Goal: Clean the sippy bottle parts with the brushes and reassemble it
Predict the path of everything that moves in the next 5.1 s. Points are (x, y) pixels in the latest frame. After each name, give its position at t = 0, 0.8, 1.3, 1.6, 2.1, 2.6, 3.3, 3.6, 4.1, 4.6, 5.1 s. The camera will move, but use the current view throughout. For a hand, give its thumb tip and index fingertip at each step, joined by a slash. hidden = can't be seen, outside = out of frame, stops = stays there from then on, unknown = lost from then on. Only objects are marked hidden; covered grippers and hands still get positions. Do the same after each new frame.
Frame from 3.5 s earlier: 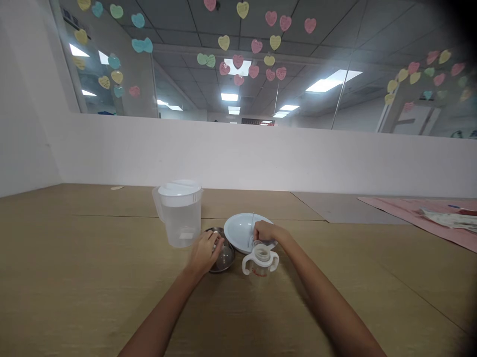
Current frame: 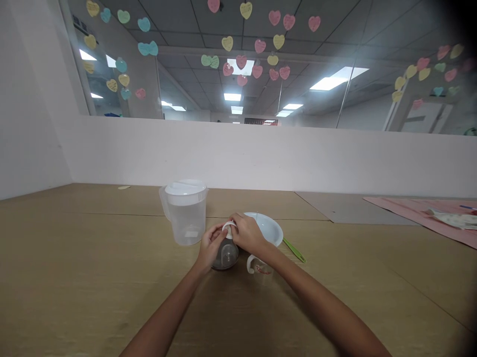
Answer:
sippy bottle body with white handles: (261, 267) (261, 267) (261, 267) (261, 267) (261, 267) (261, 267) (261, 267) (261, 267) (269, 259) (264, 261) (263, 261)
white screw collar with spout: (229, 230) (227, 229) (222, 223) (224, 228) (224, 231) (224, 234) (227, 232) (249, 224) (265, 246) (261, 249) (261, 249)
left hand: (228, 229)/(229, 226) (228, 232)/(225, 224) (222, 229)/(223, 222) (223, 233)/(226, 227) (218, 227)/(230, 223) (218, 233)/(227, 233) (230, 239)/(229, 223) (242, 244)/(239, 230) (259, 266)/(258, 248) (256, 267)/(257, 246) (246, 263)/(254, 248)
right hand: (232, 226)/(227, 224) (232, 230)/(226, 226) (224, 227)/(222, 219) (221, 230)/(232, 223) (228, 226)/(233, 231) (227, 218)/(237, 235) (231, 227)/(233, 227) (255, 221)/(252, 216) (268, 237)/(261, 237) (270, 240)/(256, 239) (256, 249)/(251, 233)

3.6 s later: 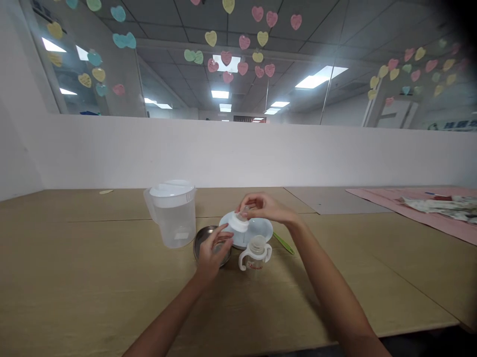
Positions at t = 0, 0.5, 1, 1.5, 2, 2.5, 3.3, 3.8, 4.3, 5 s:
sippy bottle body with white handles: (256, 256) (256, 256) (251, 257) (250, 258) (247, 257) (247, 258) (251, 261) (248, 262) stops
white screw collar with spout: (238, 222) (255, 242) (251, 246) stops
clear dome cap: (219, 253) (219, 253) (219, 253) (219, 253) (219, 253) (219, 253) (219, 253) (219, 253) (215, 241) (240, 242)
left hand: (232, 243)/(229, 228) (250, 263)/(249, 245) (248, 264)/(248, 243) (238, 261)/(245, 245) (244, 264)/(249, 250) (253, 267)/(248, 250) (254, 267)/(252, 256) (245, 265)/(243, 245) (220, 237)/(211, 225) (241, 252)/(245, 233)
right hand: (243, 219)/(241, 214) (258, 233)/(251, 234) (259, 236)/(246, 237) (247, 246)/(242, 231) (255, 242)/(237, 239) (251, 243)/(235, 231) (253, 259)/(239, 243) (240, 252)/(243, 241) (240, 255)/(250, 227) (241, 254)/(252, 224)

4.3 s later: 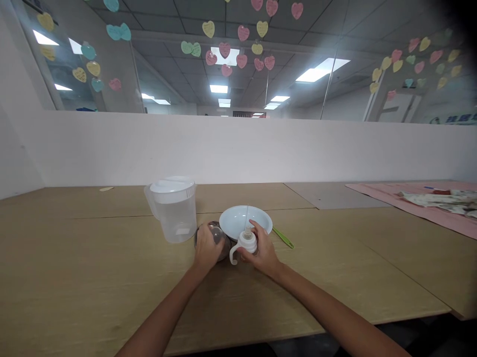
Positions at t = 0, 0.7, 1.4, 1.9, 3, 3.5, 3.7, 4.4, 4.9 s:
clear dome cap: (215, 235) (240, 234) (246, 233) (247, 234) (248, 234) (251, 235) (260, 229) (255, 230) hidden
left hand: (220, 231)/(211, 220) (241, 246)/(245, 227) (242, 244)/(241, 227) (242, 244)/(240, 227) (249, 256)/(243, 228) (248, 262)/(242, 230) (248, 261)/(240, 229) (249, 260)/(243, 229) (252, 256)/(243, 229)
right hand: (240, 249)/(250, 221) (241, 248)/(252, 218) (240, 246)/(250, 223) (241, 244)/(248, 224) (247, 244)/(249, 225) (249, 243)/(250, 226) (258, 237)/(263, 218) (260, 224)/(255, 232) (247, 247)/(249, 236)

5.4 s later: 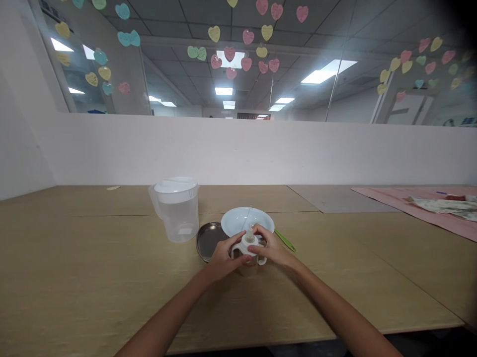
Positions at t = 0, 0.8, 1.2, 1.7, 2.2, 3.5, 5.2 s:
white screw collar with spout: (250, 241) (252, 243) (255, 242) (251, 241) (272, 211) (267, 221) (264, 230)
left hand: (251, 258)/(247, 233) (255, 266)/(250, 239) (255, 262)/(249, 236) (257, 263)/(253, 241) (256, 264)/(249, 235) (256, 265)/(249, 233) (196, 219)/(162, 209)
right hand: (249, 248)/(252, 239) (268, 221)/(263, 216) (261, 244)/(251, 220) (260, 248)/(249, 233) (275, 218)/(272, 203) (264, 224)/(268, 215) (262, 230)/(260, 228)

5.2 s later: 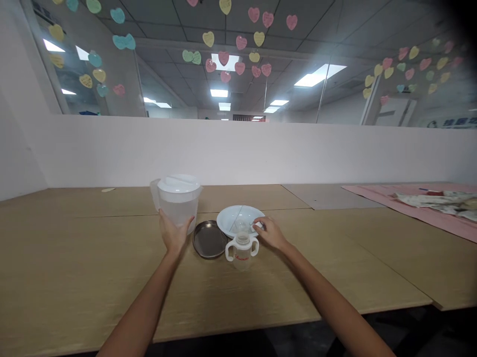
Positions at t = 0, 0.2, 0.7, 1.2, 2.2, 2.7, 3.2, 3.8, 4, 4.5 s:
translucent plastic pitcher: (179, 204) (195, 202) (200, 202) (204, 202) (176, 208) stops
clear straw with white weight: hidden hidden hidden hidden hidden hidden (237, 226) (226, 223) (225, 222) (224, 218)
yellow sponge brush with green handle: hidden hidden hidden hidden (272, 229) (270, 228) (271, 225) (265, 203) (249, 218) (250, 218)
left hand: (193, 217)/(160, 208) (200, 219)/(175, 204) unknown
right hand: (256, 226)/(254, 224) (257, 226)/(254, 221) (265, 218)/(263, 214) (276, 217)/(275, 218) (271, 231)/(273, 232) (272, 230)/(273, 230) (276, 227)/(274, 229) (276, 217)/(271, 210) (264, 224)/(258, 220) (264, 226)/(257, 223)

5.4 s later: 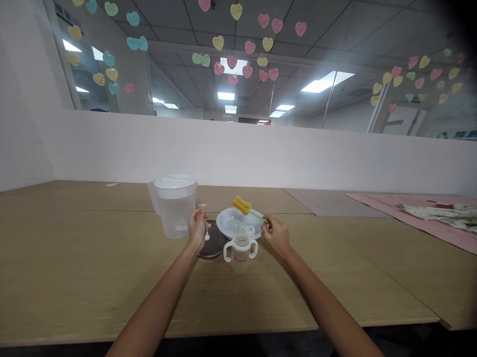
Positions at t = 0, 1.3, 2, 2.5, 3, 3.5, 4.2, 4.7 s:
clear dome cap: hidden (228, 228) (229, 221) (224, 221) (219, 214) (203, 230) (203, 234) (203, 234)
clear straw with white weight: (205, 223) hidden hidden hidden hidden (210, 244) hidden hidden
yellow sponge brush with green handle: (253, 212) (256, 221) (253, 219) (253, 217) (252, 212) (261, 221) stops
left hand: (204, 208)/(208, 214) (232, 229)/(233, 230) (230, 226)/(226, 208) (229, 226)/(227, 213) (221, 220)/(217, 210) (206, 227)/(207, 224) (235, 234)/(238, 237) (233, 234)/(239, 236)
right hand: (266, 224)/(262, 218) (272, 212)/(270, 218) (270, 212)/(267, 216) (275, 210)/(271, 213) (273, 210)/(268, 214) (286, 209)/(277, 215) stops

